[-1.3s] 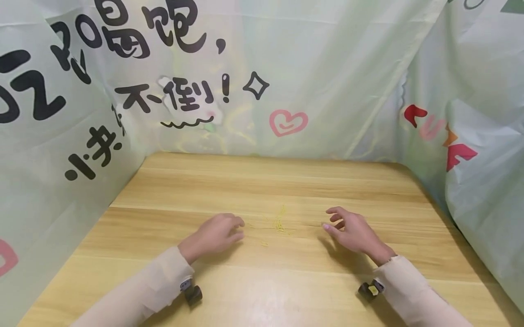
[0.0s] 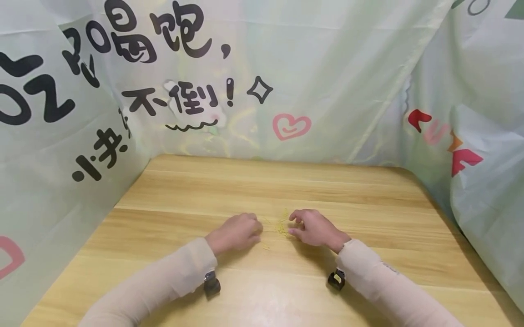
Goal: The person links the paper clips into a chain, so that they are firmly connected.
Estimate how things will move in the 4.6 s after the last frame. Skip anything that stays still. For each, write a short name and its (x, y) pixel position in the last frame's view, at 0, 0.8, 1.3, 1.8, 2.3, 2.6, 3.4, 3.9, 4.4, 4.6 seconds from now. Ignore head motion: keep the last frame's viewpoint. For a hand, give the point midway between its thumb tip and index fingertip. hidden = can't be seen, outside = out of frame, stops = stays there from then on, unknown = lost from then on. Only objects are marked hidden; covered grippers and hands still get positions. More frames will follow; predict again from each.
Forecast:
left hand: (262, 241) (274, 253) (271, 241) (269, 246) (268, 248) (266, 246) (266, 238) (263, 234) (266, 227) (265, 227)
right hand: (294, 228) (287, 231) (290, 235) (294, 238) (296, 240) (302, 241) (306, 241) stops

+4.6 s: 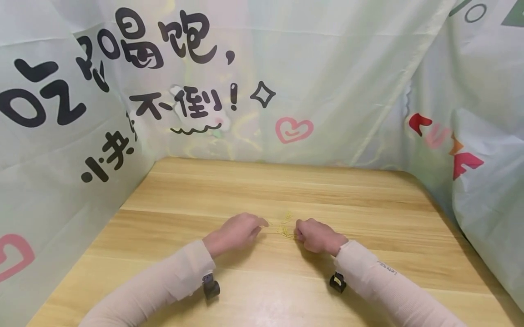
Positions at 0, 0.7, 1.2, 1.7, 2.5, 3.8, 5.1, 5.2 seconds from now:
yellow paper clip: hidden hidden hidden (262, 210) (268, 210) (271, 212) (272, 216) (272, 217)
yellow paper clip: hidden (292, 226) (291, 220) (287, 214) (280, 213) stops
left hand: (267, 228) (265, 220) (267, 213) (271, 210) (276, 210) (278, 212) (278, 220) (278, 223)
right hand: (308, 241) (301, 229) (301, 224) (293, 216) (285, 215) stops

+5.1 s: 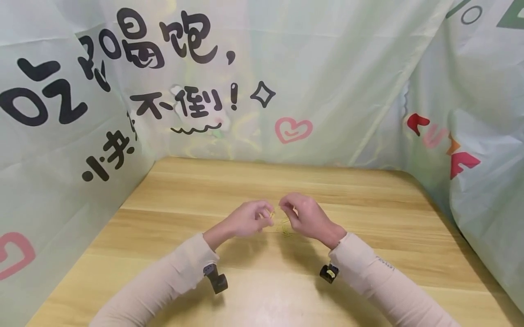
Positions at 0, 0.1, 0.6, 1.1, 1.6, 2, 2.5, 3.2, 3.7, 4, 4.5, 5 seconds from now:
yellow paper clip: (279, 208) (279, 209) (277, 208) (278, 210) (277, 210) (274, 216) (272, 219) hidden hidden hidden hidden hidden
right hand: (286, 209) (286, 210) (284, 209) (283, 210) (282, 212) (282, 208) (285, 218) (285, 227) (284, 234) (290, 235) (290, 234) (288, 228)

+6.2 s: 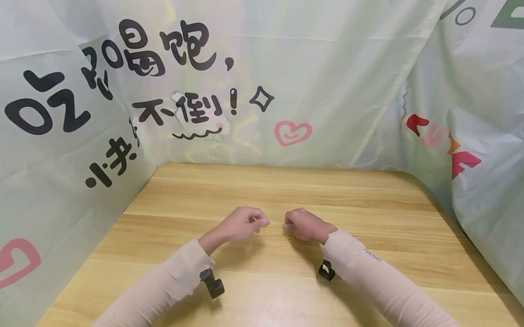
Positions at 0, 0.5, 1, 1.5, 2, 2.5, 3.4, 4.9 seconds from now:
yellow paper clip: (285, 228) (284, 227) (287, 227) (286, 225) (286, 219) (283, 210) (278, 212) (275, 210)
right hand: (291, 229) (290, 228) (291, 230) (293, 228) (292, 221) (286, 211) (282, 213) (277, 211)

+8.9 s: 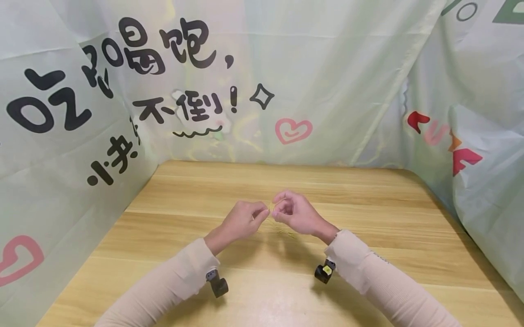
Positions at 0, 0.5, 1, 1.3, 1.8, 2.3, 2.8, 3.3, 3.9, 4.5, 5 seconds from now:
yellow paper clip: (269, 209) (270, 216) (272, 211) (273, 213) (267, 215) (264, 212) (261, 213) stops
yellow paper clip: hidden (269, 222) (271, 218) (271, 219) (266, 220) (262, 217) (259, 218) stops
yellow paper clip: (272, 206) (273, 207) (275, 208) (273, 207) (266, 225) (262, 222) (258, 222) stops
right hand: (277, 211) (283, 204) (280, 208) (277, 209) (282, 205) (290, 203) (292, 208) (294, 216) (297, 222) (302, 222) (306, 221)

